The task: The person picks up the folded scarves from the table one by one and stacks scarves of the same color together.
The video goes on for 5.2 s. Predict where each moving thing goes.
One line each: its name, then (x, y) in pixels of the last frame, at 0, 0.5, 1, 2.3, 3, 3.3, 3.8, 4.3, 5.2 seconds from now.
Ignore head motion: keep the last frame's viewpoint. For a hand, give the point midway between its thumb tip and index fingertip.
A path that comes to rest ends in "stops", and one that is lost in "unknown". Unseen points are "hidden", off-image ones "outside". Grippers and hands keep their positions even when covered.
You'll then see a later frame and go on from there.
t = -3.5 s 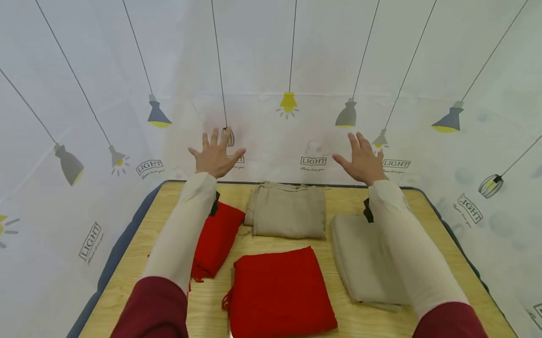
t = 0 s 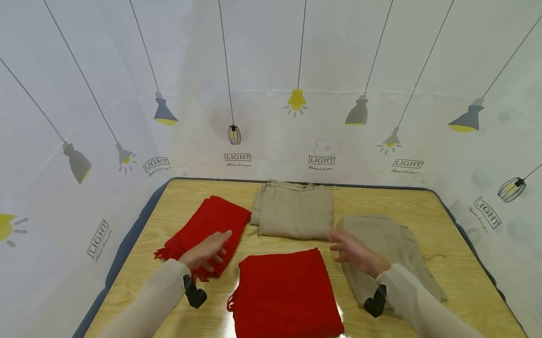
folded red scarf: (285, 292) (285, 292) (285, 292) (285, 291) (274, 278) (272, 274) stops
left hand: (232, 232) (233, 260) (247, 271) (255, 270) (244, 258) (243, 254) (239, 253) (238, 252) (237, 240)
right hand: (329, 229) (323, 252) (318, 268) (309, 272) (299, 258) (298, 254) (301, 256) (307, 257) (342, 245)

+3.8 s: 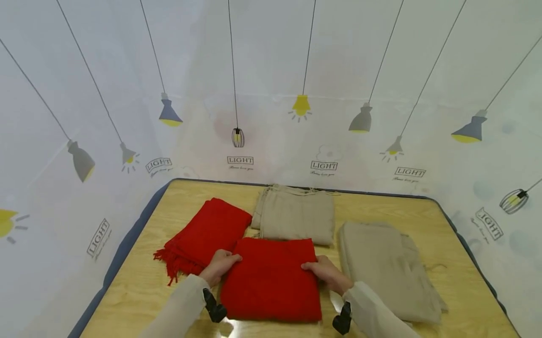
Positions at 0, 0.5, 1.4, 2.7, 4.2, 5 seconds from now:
left hand: (239, 256) (239, 256) (238, 243) (305, 244) unknown
right hand: (302, 261) (307, 262) (343, 251) (397, 255) (390, 223) (383, 237)

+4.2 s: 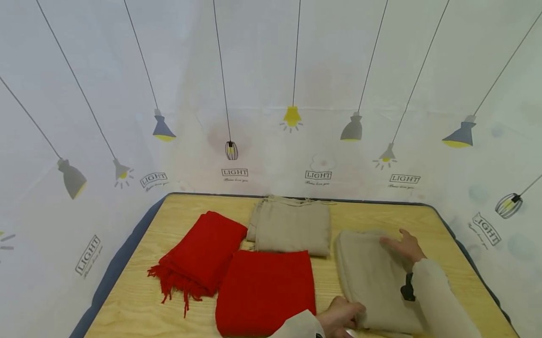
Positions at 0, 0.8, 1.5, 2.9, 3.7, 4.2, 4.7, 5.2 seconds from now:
folded beige scarf: (382, 280) (379, 284) (378, 286) (377, 291) (381, 297) stops
right hand: (386, 231) (380, 245) (384, 252) unknown

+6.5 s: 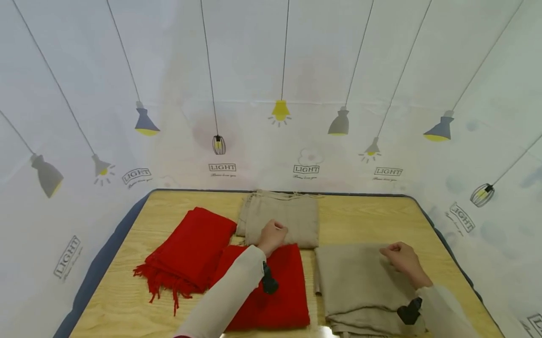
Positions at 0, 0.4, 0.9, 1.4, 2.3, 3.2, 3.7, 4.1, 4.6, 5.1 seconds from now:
folded beige scarf with fringe: (279, 219) (279, 219) (279, 219) (279, 219) (282, 219) (282, 219) (285, 218) (289, 217) (304, 223) (326, 237)
left hand: (285, 225) (271, 219) (255, 211) (246, 206) (248, 211) (256, 215) (260, 209) (265, 206) (277, 214) (293, 225)
right hand: (379, 245) (364, 232) (342, 220) (329, 215) (318, 215) (307, 219) (312, 212) (316, 209) (331, 213) (354, 227)

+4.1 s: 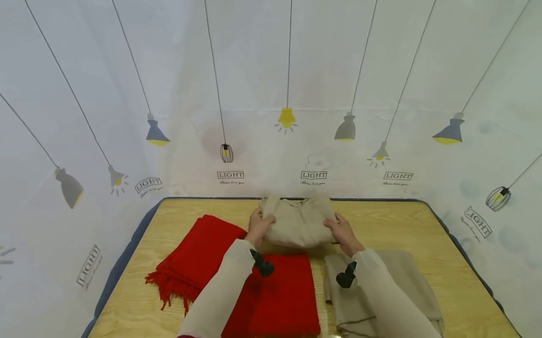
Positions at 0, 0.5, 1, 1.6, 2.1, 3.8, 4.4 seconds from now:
folded beige scarf with fringe: (297, 223) (312, 230) (334, 243) (359, 262) (381, 275) (382, 294) (374, 285)
left hand: (273, 212) (285, 220) (301, 231) (324, 248) (343, 261) (337, 286) (327, 280)
right hand: (325, 215) (339, 219) (364, 233) (388, 251) (411, 262) (420, 288) (416, 267)

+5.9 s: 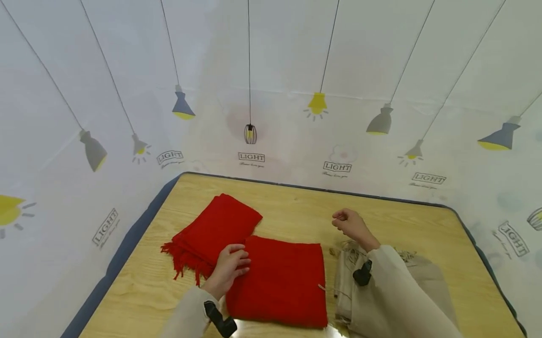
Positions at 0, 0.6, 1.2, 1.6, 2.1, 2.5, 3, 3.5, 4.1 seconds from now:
folded red scarf with tassels: (216, 232) (216, 232) (216, 232) (216, 232) (216, 236) (216, 237) (213, 239) (211, 241) (226, 238)
left hand: (247, 245) (212, 252) (200, 261) (195, 260) (195, 251) (199, 241) (195, 237) (192, 243) (205, 237)
right hand: (331, 217) (294, 213) (269, 204) (257, 201) (248, 206) (244, 213) (241, 216) (238, 216) (259, 214)

